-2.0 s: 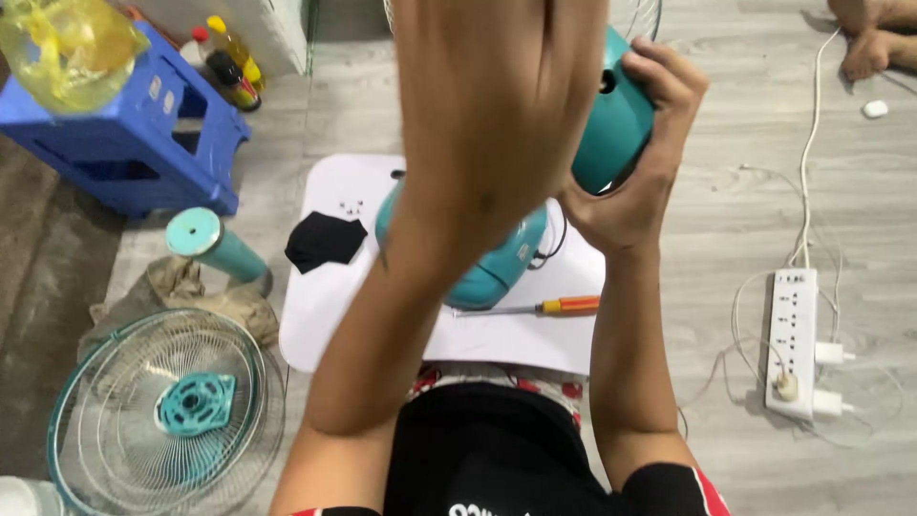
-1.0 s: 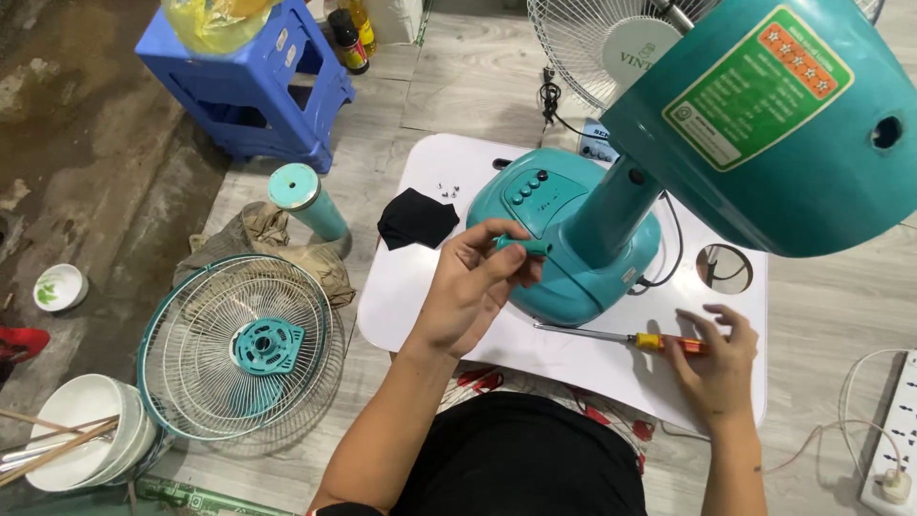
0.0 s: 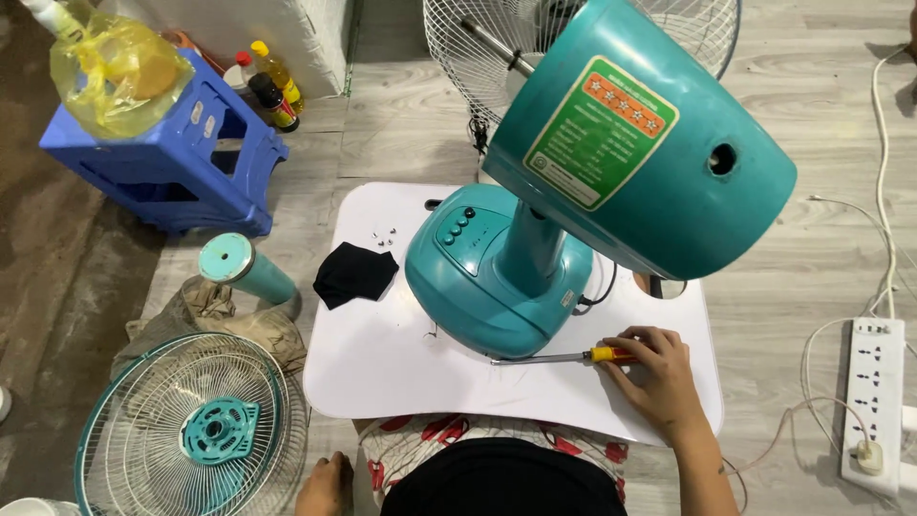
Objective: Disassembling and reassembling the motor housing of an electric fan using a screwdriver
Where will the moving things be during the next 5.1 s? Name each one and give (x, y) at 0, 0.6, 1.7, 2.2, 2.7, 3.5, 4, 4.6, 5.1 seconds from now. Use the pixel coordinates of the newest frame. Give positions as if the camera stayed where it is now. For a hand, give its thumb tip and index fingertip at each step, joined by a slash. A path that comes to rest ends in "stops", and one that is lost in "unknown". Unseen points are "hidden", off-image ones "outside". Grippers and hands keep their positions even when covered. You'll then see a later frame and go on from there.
teal electric fan body: (580, 201) (580, 201) (575, 188) (553, 178) (553, 183) (529, 179) (525, 177) (540, 178) (550, 188)
yellow and red screwdriver: (587, 355) (587, 355) (587, 355) (587, 355) (587, 365) (752, 370) (761, 369) (775, 359) (822, 359)
left hand: (349, 470)/(342, 471) (435, 341)/(412, 244) (567, 205)/(495, 62) (504, 183)/(456, 81) (487, 182)/(448, 79) (562, 256)/(514, 179) (557, 258)/(514, 181) (560, 258)/(516, 172) (572, 257)/(528, 168)
right hand: (600, 369)/(604, 345) (613, 341)/(621, 310) (508, 245)/(539, 210) (502, 247)/(542, 207) (588, 336)/(606, 298) (764, 400)/(788, 375) (781, 436)/(822, 402) (879, 432)/(808, 430) (910, 465)/outside

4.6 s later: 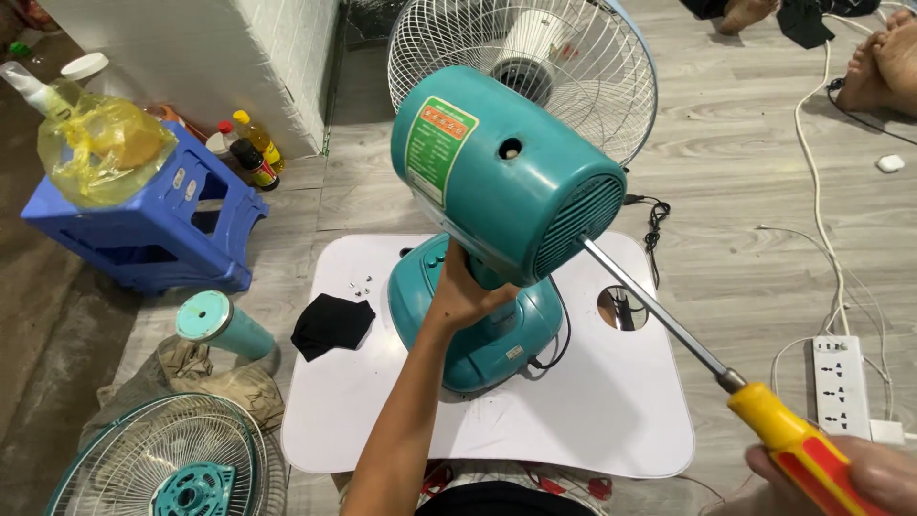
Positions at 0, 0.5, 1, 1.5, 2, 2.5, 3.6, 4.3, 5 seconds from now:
yellow and red screwdriver: (731, 380) (743, 373) (755, 372) (741, 371) (735, 352) (742, 357) (742, 359) (748, 343) (722, 346)
left hand: (519, 295)/(475, 218) (525, 292)/(483, 214) (527, 290)/(488, 217) (463, 247)/(472, 222) (456, 238)/(473, 205) (455, 239)/(473, 210) (454, 243)/(466, 207) (471, 233)/(481, 205) (468, 228)/(480, 211)
right hand: (828, 444)/(770, 448) (824, 465)/(857, 429) (826, 470)/(886, 437) (830, 443)/(884, 427) (862, 484)/(877, 423) (849, 461)/(877, 432) (875, 481)/(876, 399) (876, 440)/(824, 431) (828, 443)/(844, 406)

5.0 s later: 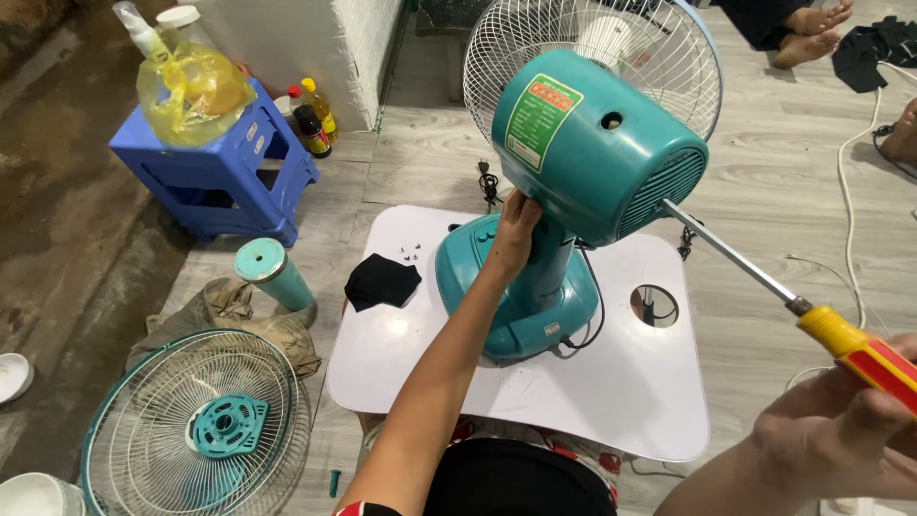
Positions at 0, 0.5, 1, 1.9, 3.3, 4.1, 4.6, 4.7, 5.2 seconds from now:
yellow and red screwdriver: (798, 305) (797, 312) (804, 303) (788, 323) (803, 326) (834, 365) (853, 375) (843, 371) (829, 369)
left hand: (537, 199)/(545, 187) (534, 221)/(535, 191) (714, 296)/(730, 250) (721, 261)/(747, 220) (569, 232)/(635, 202) (579, 243)/(643, 206) (567, 247)/(642, 199) (561, 250)/(643, 199) (566, 245)/(666, 220)
right hand: (887, 398)/(902, 374) (886, 425)/outside (901, 416)/outside (912, 453)/outside (858, 395)/(902, 382) (878, 433)/outside (896, 443)/outside (890, 437)/(915, 406) (874, 437)/outside

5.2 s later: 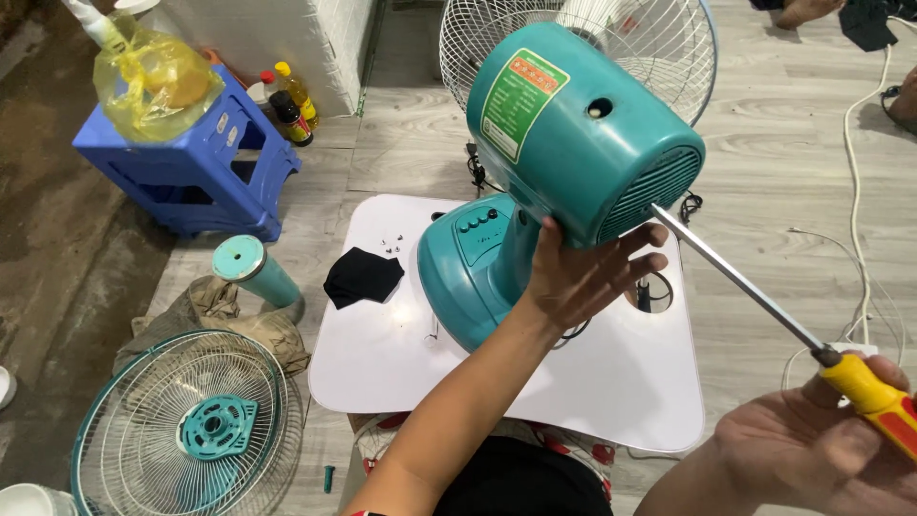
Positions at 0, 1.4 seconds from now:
yellow and red screwdriver: (825, 355) (787, 343)
left hand: (548, 232)/(654, 201) (711, 277)/(726, 266)
right hand: (872, 427)/outside (879, 472)/outside

